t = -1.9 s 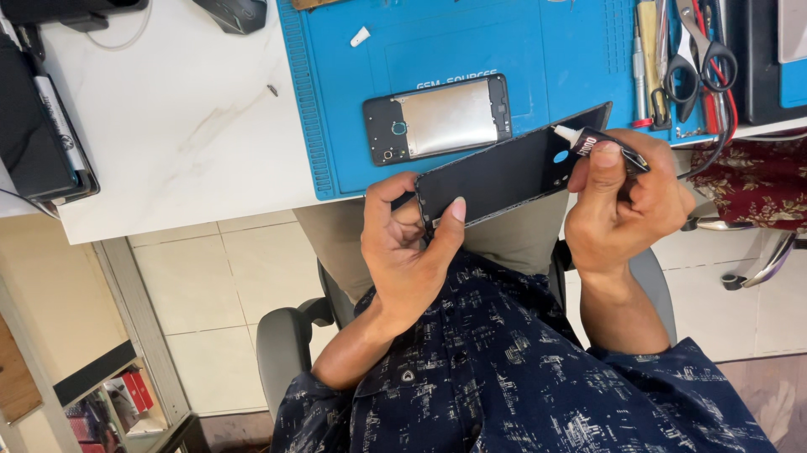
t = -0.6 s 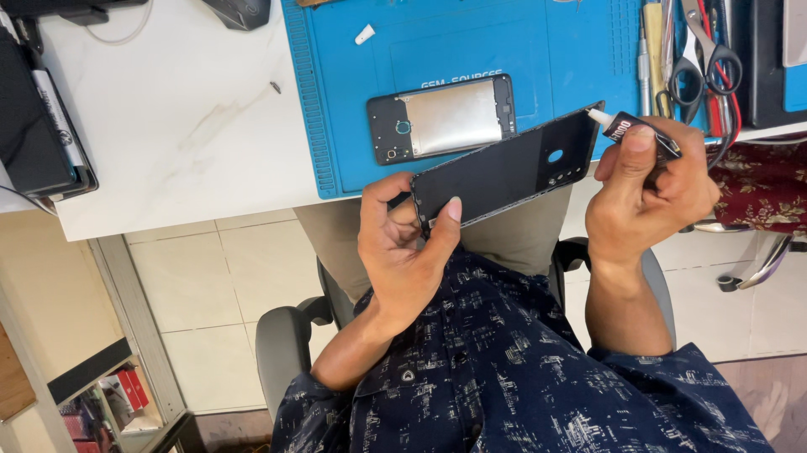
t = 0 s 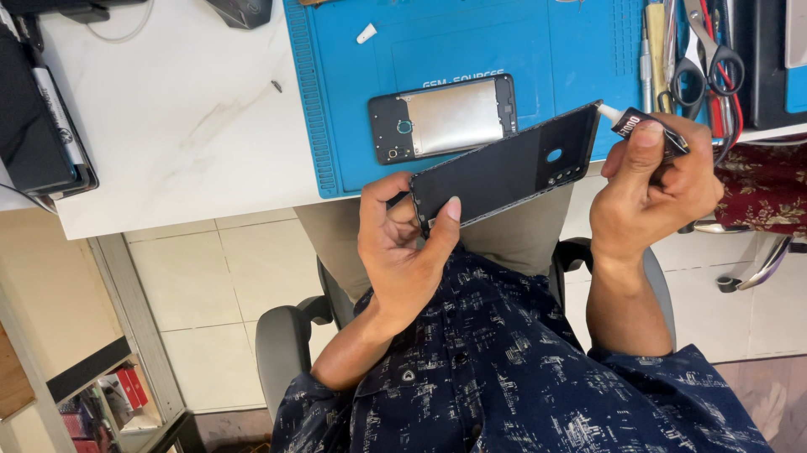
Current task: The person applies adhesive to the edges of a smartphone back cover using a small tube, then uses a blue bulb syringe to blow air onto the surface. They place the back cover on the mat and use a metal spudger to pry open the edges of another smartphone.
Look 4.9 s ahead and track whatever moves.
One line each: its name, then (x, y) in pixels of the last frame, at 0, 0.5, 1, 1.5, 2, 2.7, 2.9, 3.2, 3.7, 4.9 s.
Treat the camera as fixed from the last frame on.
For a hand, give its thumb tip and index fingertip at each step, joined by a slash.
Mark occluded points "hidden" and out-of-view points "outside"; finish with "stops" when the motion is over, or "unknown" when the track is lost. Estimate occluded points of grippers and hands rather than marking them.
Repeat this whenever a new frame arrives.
black phone back cover: (502, 171) (499, 164) (482, 140) (502, 163) (505, 168) (511, 171) stops
small black glue tube: (646, 128) (682, 136) (690, 117) (534, 138) (535, 135) (545, 140) (540, 147) (557, 143) (579, 134) (612, 117)
left hand: (454, 216)/(418, 194) (448, 205)/(398, 177) (463, 207)/(440, 193) (495, 232)/(464, 161) (497, 235)/(470, 166) (500, 239)/(479, 173) (501, 240)/(481, 175) (501, 239)/(479, 177) stops
right hand: (654, 133)/(640, 137) (698, 144)/(674, 147) (689, 134)/(682, 115) (539, 147)/(538, 131) (541, 145)/(540, 131) (556, 151)/(550, 138) (555, 155)/(548, 143) (568, 152)/(562, 137) (592, 142)/(583, 130) (629, 123)/(614, 119)

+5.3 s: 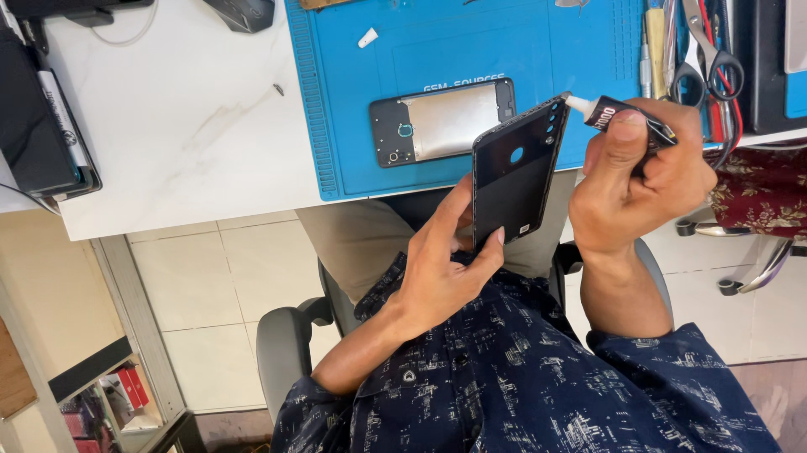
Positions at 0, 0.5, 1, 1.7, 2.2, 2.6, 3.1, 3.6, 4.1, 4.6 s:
black phone back cover: (514, 177) (513, 177) (473, 151) (454, 102) (467, 101) stops
small black glue tube: (620, 118) (625, 116) (669, 123) (613, 134) (601, 122) (336, 192) (355, 196) (379, 197) (396, 199) (404, 205)
small white glue cap: (367, 38) (367, 38) (367, 38) (367, 38) (367, 38) (367, 38) (332, 53) (373, 131) (395, 135) (408, 142)
left hand: (498, 243)/(474, 181) (498, 242)/(475, 180) (485, 223)/(440, 150) (467, 168)/(450, 104) (466, 211)/(460, 167) (353, 203)/(366, 190) (371, 211)/(360, 180) (394, 206)/(382, 176) (407, 207)/(397, 178) (417, 215)/(408, 185)
right hand: (637, 128)/(622, 124) (643, 124)/(626, 124) (676, 131)/(650, 130) (626, 132)/(612, 148) (603, 155)/(588, 118) (399, 103)/(383, 64) (338, 74)/(338, 67) (375, 133)/(373, 144) (396, 140)/(393, 150) (411, 149)/(404, 156)

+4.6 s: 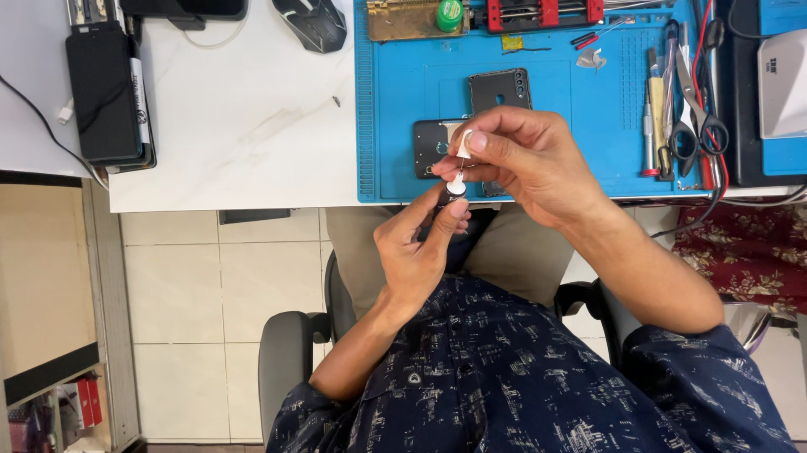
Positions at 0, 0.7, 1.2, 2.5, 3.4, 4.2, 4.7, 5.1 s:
black phone back cover: (504, 128) (504, 128) (504, 128) (504, 128) (503, 133) (475, 132) (372, 132) (375, 115)
small black glue tube: (453, 199) (456, 189) (460, 190) (451, 218) (404, 75) stops
small white glue cap: (465, 145) (474, 139) (481, 144) (469, 209) (426, 62) stops
left hand: (461, 211)/(453, 186) (465, 205)/(459, 179) (468, 204)/(461, 179) (458, 217)/(474, 216) (471, 117)/(445, 82) (482, 148)/(459, 110) (307, 140)/(356, 99) (314, 122)/(378, 70)
right hand: (471, 147)/(461, 155) (479, 138)/(470, 149) (484, 148)/(480, 147) (473, 209)/(480, 206) (529, 171)/(573, 132) (572, 140)/(618, 92) unknown

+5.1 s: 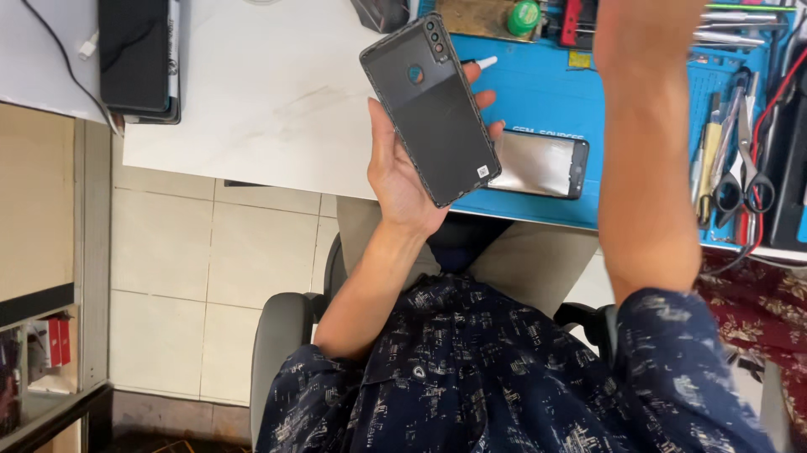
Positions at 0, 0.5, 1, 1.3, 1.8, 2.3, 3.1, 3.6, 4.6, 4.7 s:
black phone back cover: (430, 111) (508, 150) (547, 174) (570, 219) (551, 189) (564, 195) (516, 155) (560, 192) (568, 196) (571, 221)
blue rubber bulb blower: hidden (739, 336) (739, 281) outside (761, 208) (779, 180) (764, 185) (786, 189) (719, 214) (766, 183)
left hand: (372, 111)/(449, 67) (436, 144)/(516, 83) (490, 155)/(583, 136) (529, 196)/(604, 189) (504, 177)/(587, 160) (526, 183)/(582, 164) (449, 169)/(507, 108) (512, 196)/(577, 159) (528, 192)/(568, 168) (536, 219)/(574, 194)

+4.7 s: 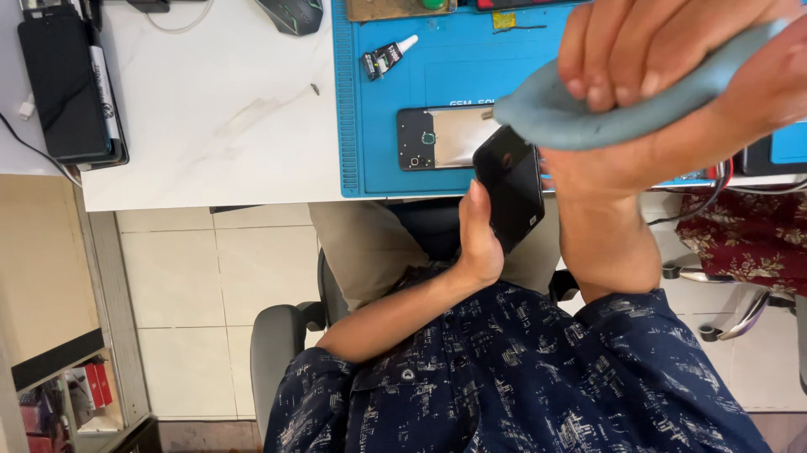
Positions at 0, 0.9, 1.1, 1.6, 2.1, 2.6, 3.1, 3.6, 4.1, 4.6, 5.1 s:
black phone back cover: (509, 186) (454, 166) (432, 152) (405, 146) (393, 135) (397, 144) (400, 140) (458, 168) (477, 185) (369, 115) (276, 130)
blue rubber bulb blower: (618, 111) (571, 184) (495, 209) (544, 214) (587, 220) (633, 166) (570, 241) (610, 174) (614, 100) (535, 234) (412, 30)
left hand: (476, 190)/(515, 158) (404, 180)/(476, 127) (384, 171)/(441, 123) (346, 162)/(418, 103) (328, 148)/(391, 88) (333, 160)/(386, 119) (339, 155)/(393, 105) (410, 152)/(488, 125) (440, 173)/(504, 154) (304, 136)/(369, 63) (210, 166)/(250, 91)
right hand: (783, 89)/(642, 95) (506, 220)/(537, 84) (457, 257)/(438, 158) (483, 247)/(518, 208) (682, 198)/(607, 209) (754, 191)/(668, 163) (677, 272)/(599, 253) (770, 168)/(640, 169) (790, 69)/(633, 70) (628, 214)/(558, 234) (413, 72)/(395, 17)

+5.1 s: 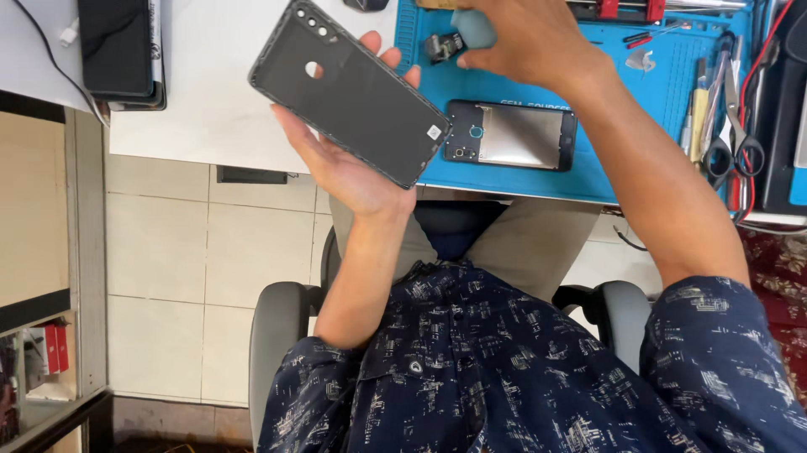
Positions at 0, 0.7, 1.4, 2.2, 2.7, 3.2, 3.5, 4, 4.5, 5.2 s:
black phone back cover: (351, 93) (429, 107) (433, 115) (479, 122) (532, 143) (557, 160) (561, 174) (559, 206) (563, 202) (545, 103)
blue rubber bulb blower: (477, 25) (544, 33) stops
left hand: (279, 118)/(334, 49) (354, 112)/(422, 56) (355, 118)/(428, 61) (415, 83)/(521, 78) (550, 149)/(544, 110) (567, 175)/(569, 119) (572, 187)/(574, 141) (565, 221)/(573, 176) (567, 223)/(560, 174) (534, 123)/(503, 93)
right hand: (467, 68)/(460, 11) (489, 263)/(484, 250) (512, 255)/(506, 244) (550, 257)/(540, 251) (560, 299)/(550, 293) (567, 286)/(558, 280) (571, 282)/(573, 301) (665, 238)/(650, 208) (597, 184)/(596, 179) (589, 290)/(586, 255)

